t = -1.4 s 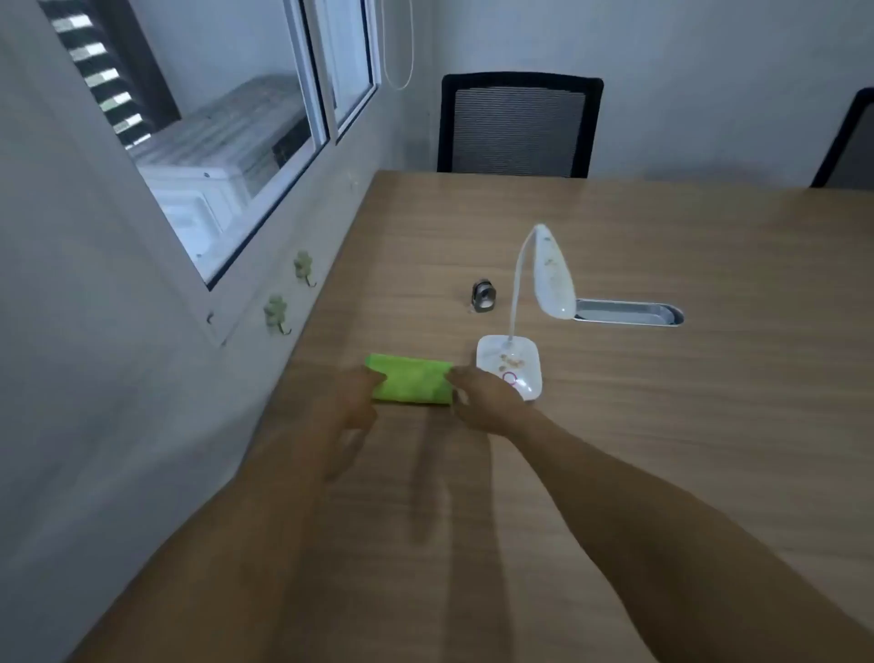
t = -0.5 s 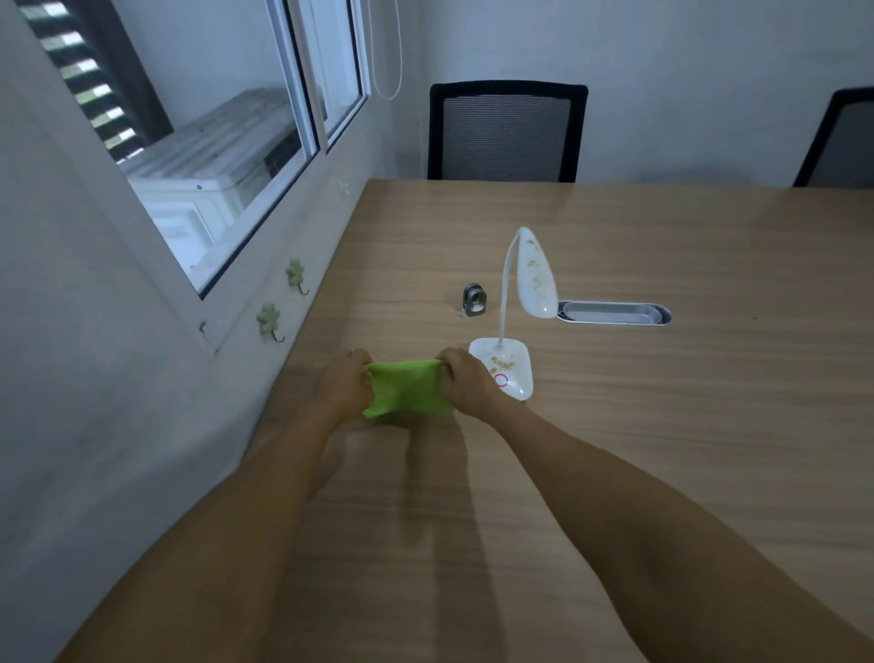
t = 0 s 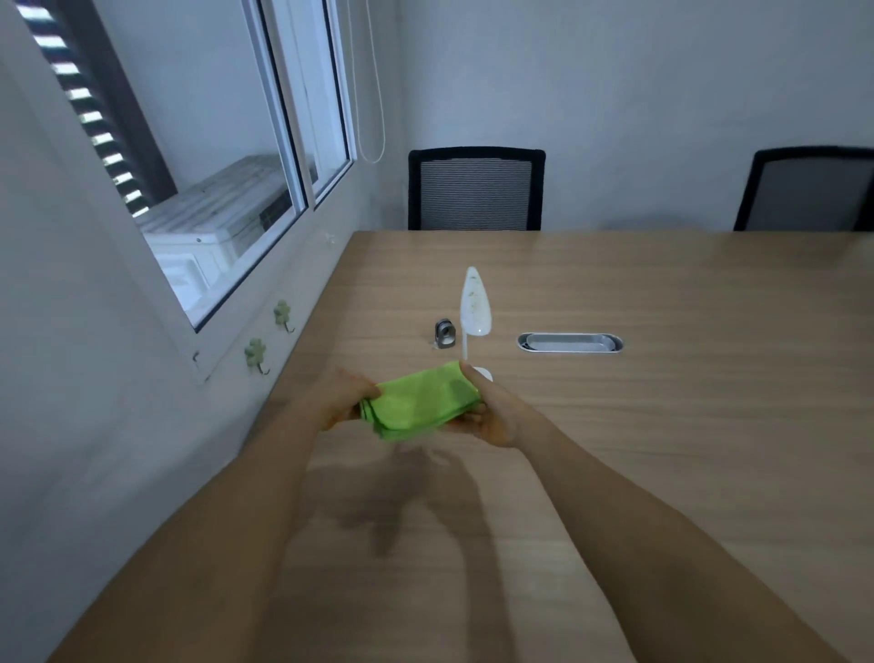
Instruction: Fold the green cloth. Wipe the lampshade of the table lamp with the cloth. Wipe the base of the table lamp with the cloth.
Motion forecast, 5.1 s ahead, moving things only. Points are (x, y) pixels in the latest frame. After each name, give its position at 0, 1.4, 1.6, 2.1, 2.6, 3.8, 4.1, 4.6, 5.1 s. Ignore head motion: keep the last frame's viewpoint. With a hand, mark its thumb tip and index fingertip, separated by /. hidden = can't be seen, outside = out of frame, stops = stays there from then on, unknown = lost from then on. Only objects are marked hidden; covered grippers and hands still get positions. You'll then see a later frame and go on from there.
green cloth: (419, 401) (492, 267) (485, 285) (496, 328) (468, 346) (487, 311) (507, 349) (498, 375) (482, 398)
left hand: (379, 393)/(383, 395) (474, 271)/(480, 270) (474, 271)/(481, 269) (474, 270)/(480, 270) (474, 269)/(480, 271) (475, 268)/(481, 270) (475, 270)/(481, 273) (442, 376)/(438, 359) (437, 408)/(440, 392)
right hand: (454, 365)/(444, 386) (517, 282)/(487, 253) (520, 294)/(484, 270) (546, 324)/(506, 310) (510, 360)/(470, 340) (532, 335)/(494, 304) (556, 362)/(520, 333) (523, 393)/(503, 364) (496, 413)/(479, 397)

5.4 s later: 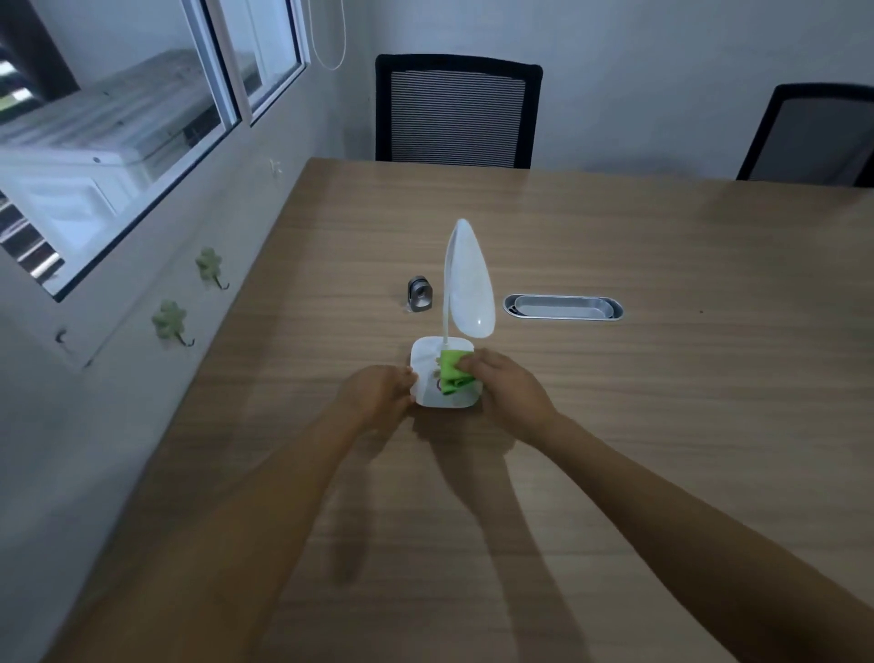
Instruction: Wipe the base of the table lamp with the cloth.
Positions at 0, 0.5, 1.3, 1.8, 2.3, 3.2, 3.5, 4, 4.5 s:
green cloth: (457, 372) (463, 434) (440, 367) (441, 378) (434, 368) (433, 360) (357, 373) (461, 393) (503, 369)
left hand: (411, 391)/(415, 374) (413, 396)/(413, 379) (366, 408)/(364, 376) (334, 421)/(326, 390) stops
right hand: (484, 385)/(458, 362) (497, 438)/(463, 416) (463, 385)/(441, 353) (430, 379)/(422, 352) (415, 357)/(419, 345) (409, 349)/(410, 344) (378, 371)/(373, 373) (477, 397)/(466, 382) (509, 383)/(494, 353)

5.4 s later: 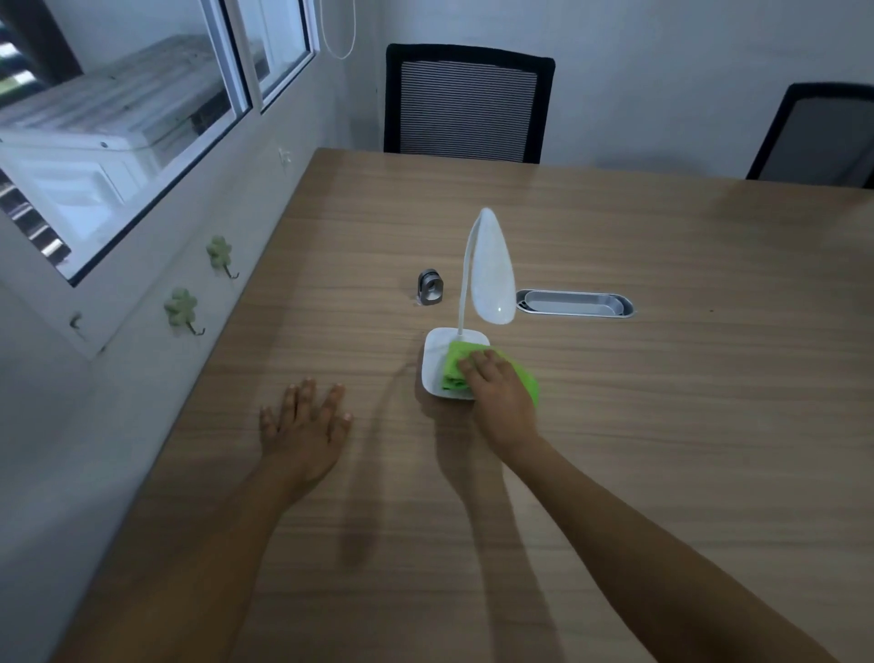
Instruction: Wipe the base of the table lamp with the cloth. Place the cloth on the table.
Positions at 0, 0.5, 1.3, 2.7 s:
green cloth: (481, 370) (461, 370) (457, 376) (369, 337)
right hand: (485, 393)/(469, 366) (468, 387)/(452, 363) (441, 379)/(435, 364) (364, 340)/(351, 317)

